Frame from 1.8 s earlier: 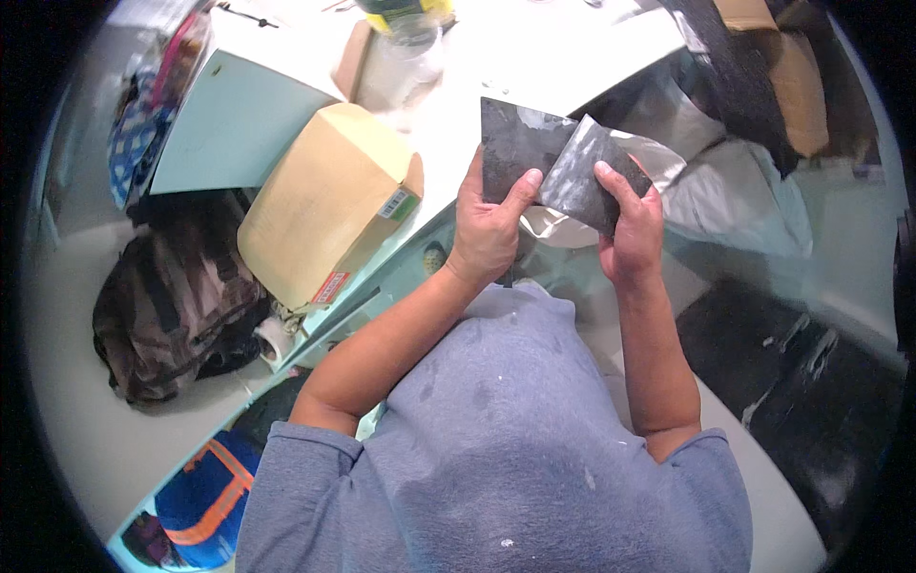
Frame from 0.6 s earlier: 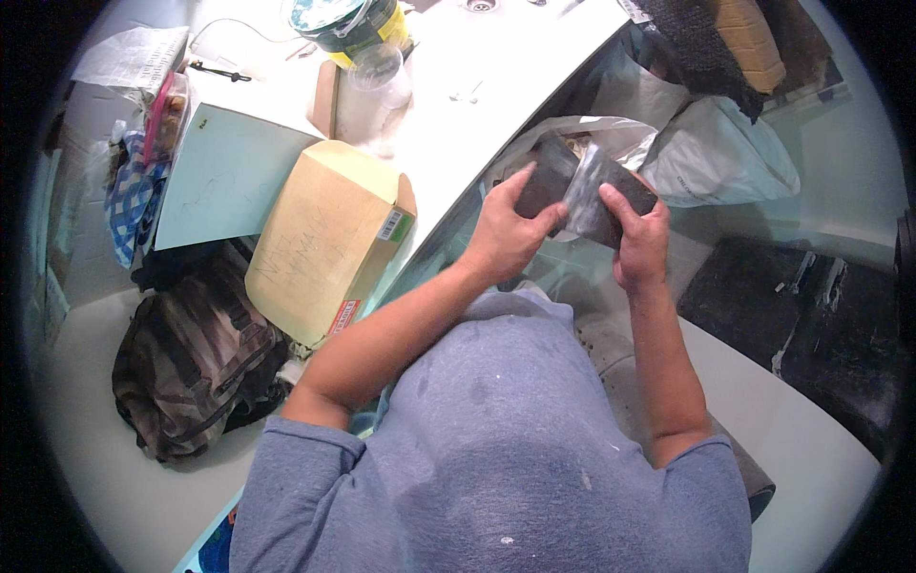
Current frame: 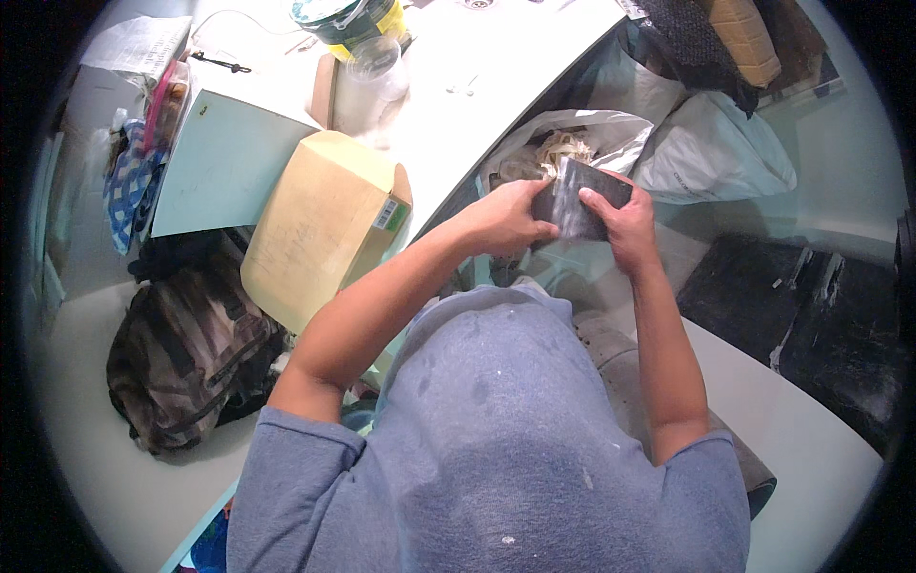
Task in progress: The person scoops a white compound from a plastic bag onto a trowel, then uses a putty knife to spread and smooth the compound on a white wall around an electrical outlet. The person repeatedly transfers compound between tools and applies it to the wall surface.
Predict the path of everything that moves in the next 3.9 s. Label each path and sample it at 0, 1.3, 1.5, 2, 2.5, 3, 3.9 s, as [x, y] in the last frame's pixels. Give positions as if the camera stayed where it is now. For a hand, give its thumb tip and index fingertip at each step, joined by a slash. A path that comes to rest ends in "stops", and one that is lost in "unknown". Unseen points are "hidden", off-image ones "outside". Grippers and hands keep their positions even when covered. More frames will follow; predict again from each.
dark metal scraper blade: [547, 203] [549, 200] [539, 203] [542, 208] [541, 194] [539, 195] [522, 180]
dark metal scraper blade: [591, 201] [596, 232] [603, 197] [588, 236] [593, 217] [604, 194] hidden
left hand: [550, 230]/[548, 198] [546, 193]/[547, 195] [537, 197]/[541, 201] [549, 199]/[550, 205] [545, 173]/[550, 189] [538, 177]/[547, 189] [512, 159]/[510, 180]
right hand: [589, 189]/[593, 172] [594, 217]/[584, 211] [616, 199]/[612, 189] [578, 230]/[569, 216] [580, 208]/[578, 189] [604, 197]/[610, 179] [586, 228]/[577, 208]

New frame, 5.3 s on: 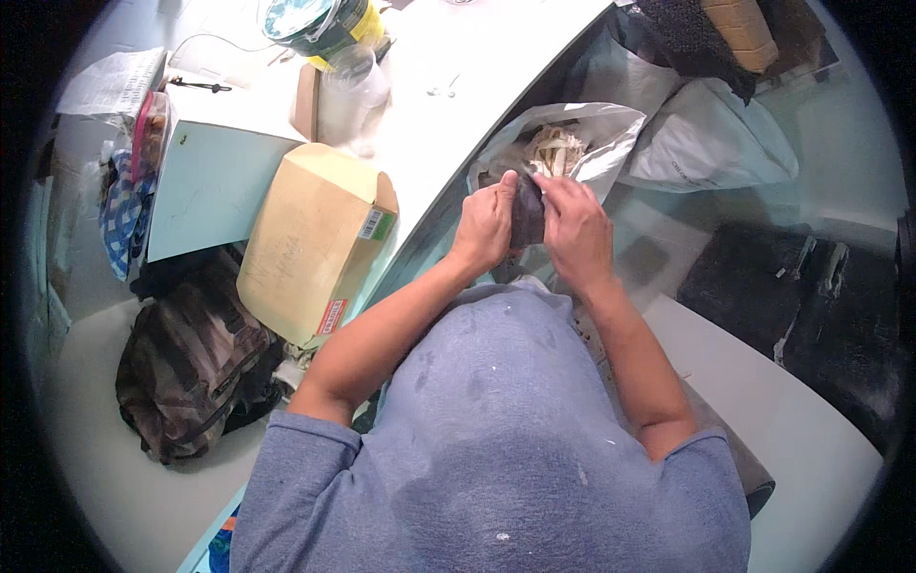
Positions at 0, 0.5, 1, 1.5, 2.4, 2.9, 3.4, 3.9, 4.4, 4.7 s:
dark metal scraper blade: [522, 208] [480, 184] [514, 213] [532, 216] [500, 202] [460, 216] [417, 221] [361, 305] [338, 360] [324, 382]
dark metal scraper blade: hidden hidden [571, 195] [559, 209] [612, 168] [599, 220] [506, 221] [427, 292] [369, 285] [316, 350]
left hand: [511, 171]/[507, 215] [470, 176]/[485, 201] [523, 219]/[517, 233] [537, 191]/[525, 237] [484, 177]/[481, 192] [450, 220]/[442, 204] [411, 234]/[401, 207] [367, 322]/[349, 286] [320, 370]/[319, 336] [307, 390]/[307, 356]
right hand: [554, 202]/[543, 177] [541, 254]/[522, 223] [577, 192]/[579, 173] [576, 184]/[548, 200] [618, 166]/[616, 146] [595, 213]/[599, 207] [504, 211]/[499, 187] [416, 277]/[407, 254] [372, 286]/[352, 254] [322, 360]/[301, 332]

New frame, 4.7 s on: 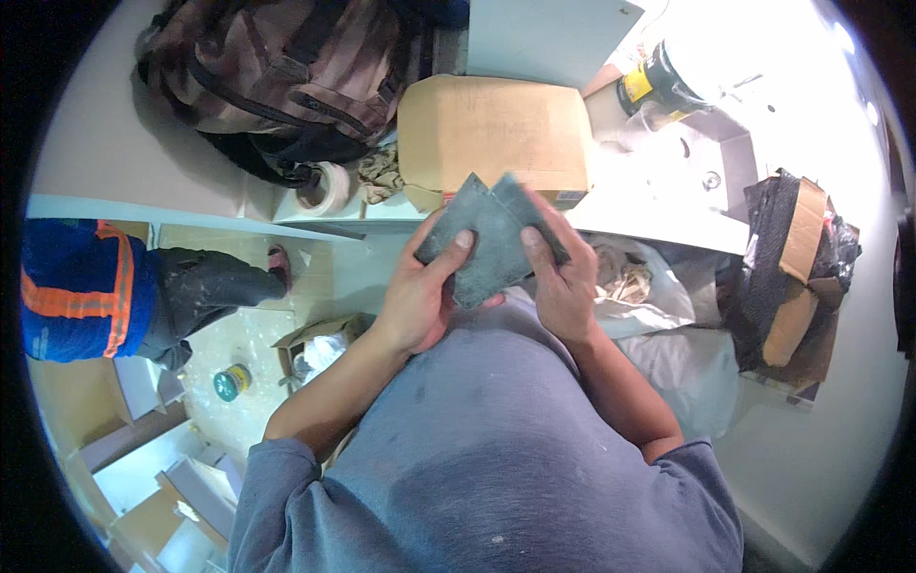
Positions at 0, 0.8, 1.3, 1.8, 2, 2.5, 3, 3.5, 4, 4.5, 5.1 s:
dark metal scraper blade: [477, 241] [564, 208] [642, 212] [601, 218] [620, 206] [647, 220] [618, 231] [610, 226] [603, 219] [561, 218] [343, 341]
dark metal scraper blade: [530, 219] [654, 200] [652, 208] [665, 212] [686, 183] [657, 222] [649, 195] [659, 183] [672, 201] [606, 194] [360, 220]
left hand: [469, 229]/[474, 205] [535, 195]/[557, 198] [585, 203]/[657, 212] [602, 218]/[587, 193] [617, 202]/[607, 175] [638, 215]/[637, 181] [610, 230]/[608, 191] [605, 228]/[602, 190] [594, 213]/[589, 184] [530, 198]/[541, 169] [297, 349]/[306, 300]
right hand: [531, 232]/[531, 194] [670, 212]/[655, 192] [670, 211]/[651, 199] [676, 210]/[657, 202] [688, 197]/[690, 170] [660, 230]/[649, 213] [664, 206]/[646, 188] [674, 194]/[652, 182] [688, 208]/[669, 201] [611, 226]/[614, 216] [388, 227]/[348, 200]

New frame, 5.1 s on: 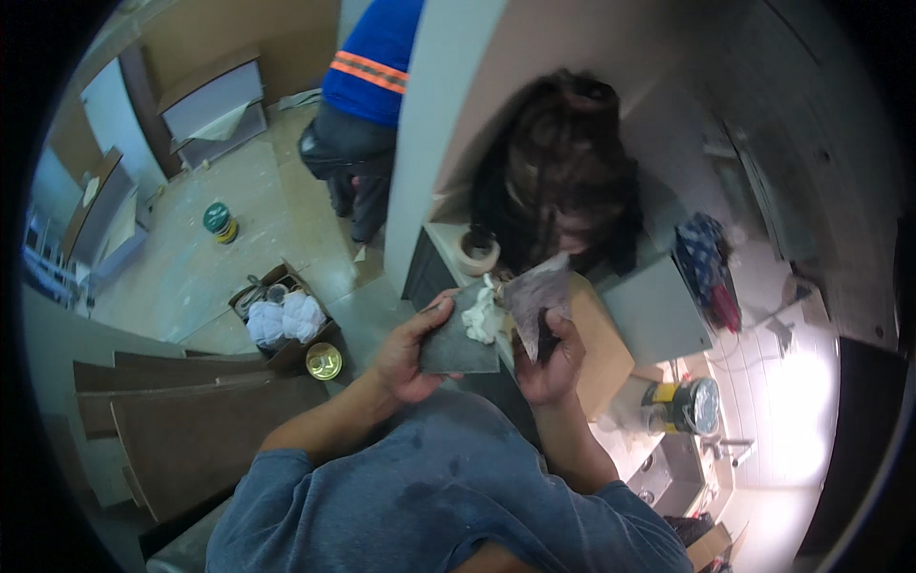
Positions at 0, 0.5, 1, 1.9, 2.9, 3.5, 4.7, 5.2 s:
dark metal scraper blade: [461, 329] [299, 278] [224, 266] [201, 115] [127, 109] [95, 133] hidden hidden
dark metal scraper blade: [538, 301] [369, 244] [307, 204] [267, 99] [150, 72] [99, 119] hidden hidden
left hand: [440, 298]/[471, 290] [268, 270]/[289, 252] [203, 276]/[203, 260] [204, 120]/[193, 115] [129, 108]/[126, 111] [90, 136]/[92, 137] unknown
right hand: [550, 318]/[540, 287] [376, 269]/[381, 223] [317, 212]/[306, 182] [274, 89]/[269, 93] [152, 65]/[146, 74] [107, 118]/[92, 122] unknown

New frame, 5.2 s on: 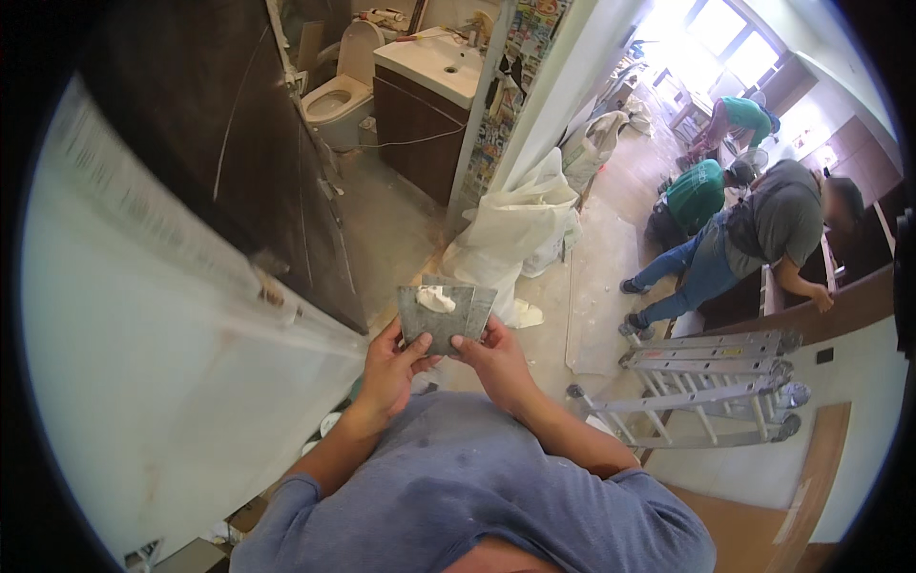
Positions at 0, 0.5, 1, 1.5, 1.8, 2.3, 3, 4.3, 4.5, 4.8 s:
dark metal scraper blade: [435, 319] [391, 148] [365, 36] [316, 23] [311, 42] [265, 59] [226, 111] [246, 138] [256, 145] [257, 145]
dark metal scraper blade: [474, 308] [421, 143] [386, 29] [333, 12] [324, 31] [274, 47] [220, 105] [228, 137] [235, 147] [236, 147]
dark brown door: [229, 143] [229, 143] [229, 143] [229, 143] [229, 143] [229, 143] [269, 83] [514, 308] [517, 315] [489, 261]
left hand: [428, 337]/[428, 313] [376, 263]/[384, 249] [343, 131]/[338, 132] [323, 62]/[319, 61] [314, 60]/[303, 59] [288, 75]/[272, 83] [270, 105]/[267, 123] [448, 151]/[464, 150] [451, 154]/[466, 151] [409, 102]/[414, 110]
right hand: [458, 342]/[457, 316] [408, 159]/[410, 147] [377, 39]/[378, 34] [327, 22]/[327, 19] [321, 39]/[320, 38] [275, 55]/[271, 54] [233, 100]/[224, 109] [249, 125]/[238, 139] [257, 132]/[247, 147] [256, 133]/[245, 148]

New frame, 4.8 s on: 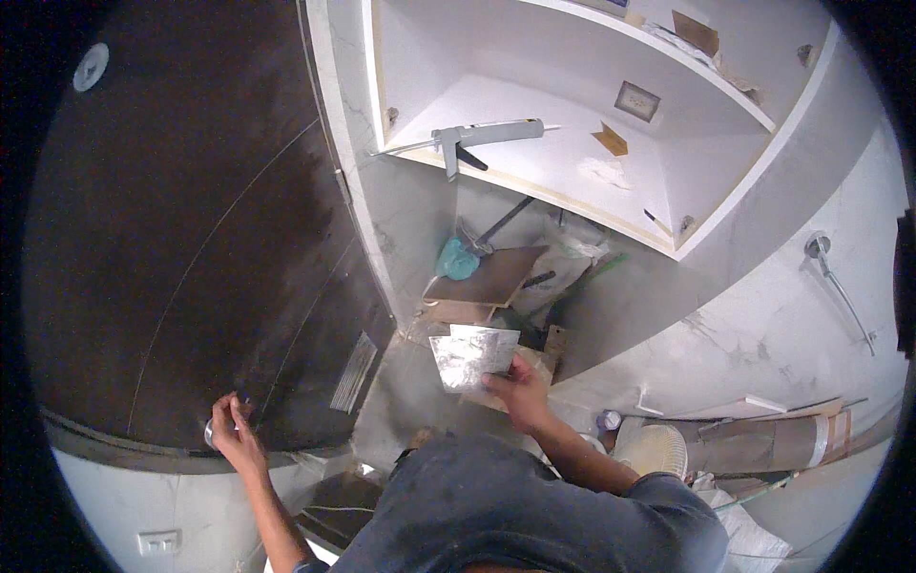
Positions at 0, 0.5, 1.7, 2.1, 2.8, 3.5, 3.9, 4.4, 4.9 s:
dark metal scraper blade: [465, 362] [486, 367] [633, 354] [623, 305] [617, 304] [644, 284] [620, 149] [590, 121] hidden
dark metal scraper blade: [497, 347] [525, 359] [654, 357] [647, 318] [641, 319] [668, 294] [647, 160] [608, 132] hidden
dark brown door: [193, 244] [220, 169] [220, 169] [220, 169] [220, 169] [220, 169] [220, 169] [220, 169] hidden
gray caulking gun: [479, 138] [479, 138] [500, 135] [505, 121] [497, 100] stops
left hand: [238, 400]/[236, 394] [371, 530]/[407, 528] [489, 155]/[494, 120] [509, 131]/[509, 113] [592, 125]/[603, 108] [597, 157]/[600, 155] [615, 144]/[621, 149] [582, 119]/[583, 121] [599, 91]/[604, 97]
right hand: [483, 379]/[486, 354] [503, 389]/[511, 366] [624, 365]/[636, 356] [621, 322]/[635, 319] [613, 316]/[631, 315] [636, 297]/[653, 298] [625, 161]/[635, 153] [653, 183]/[652, 182] [645, 165]/[648, 164]

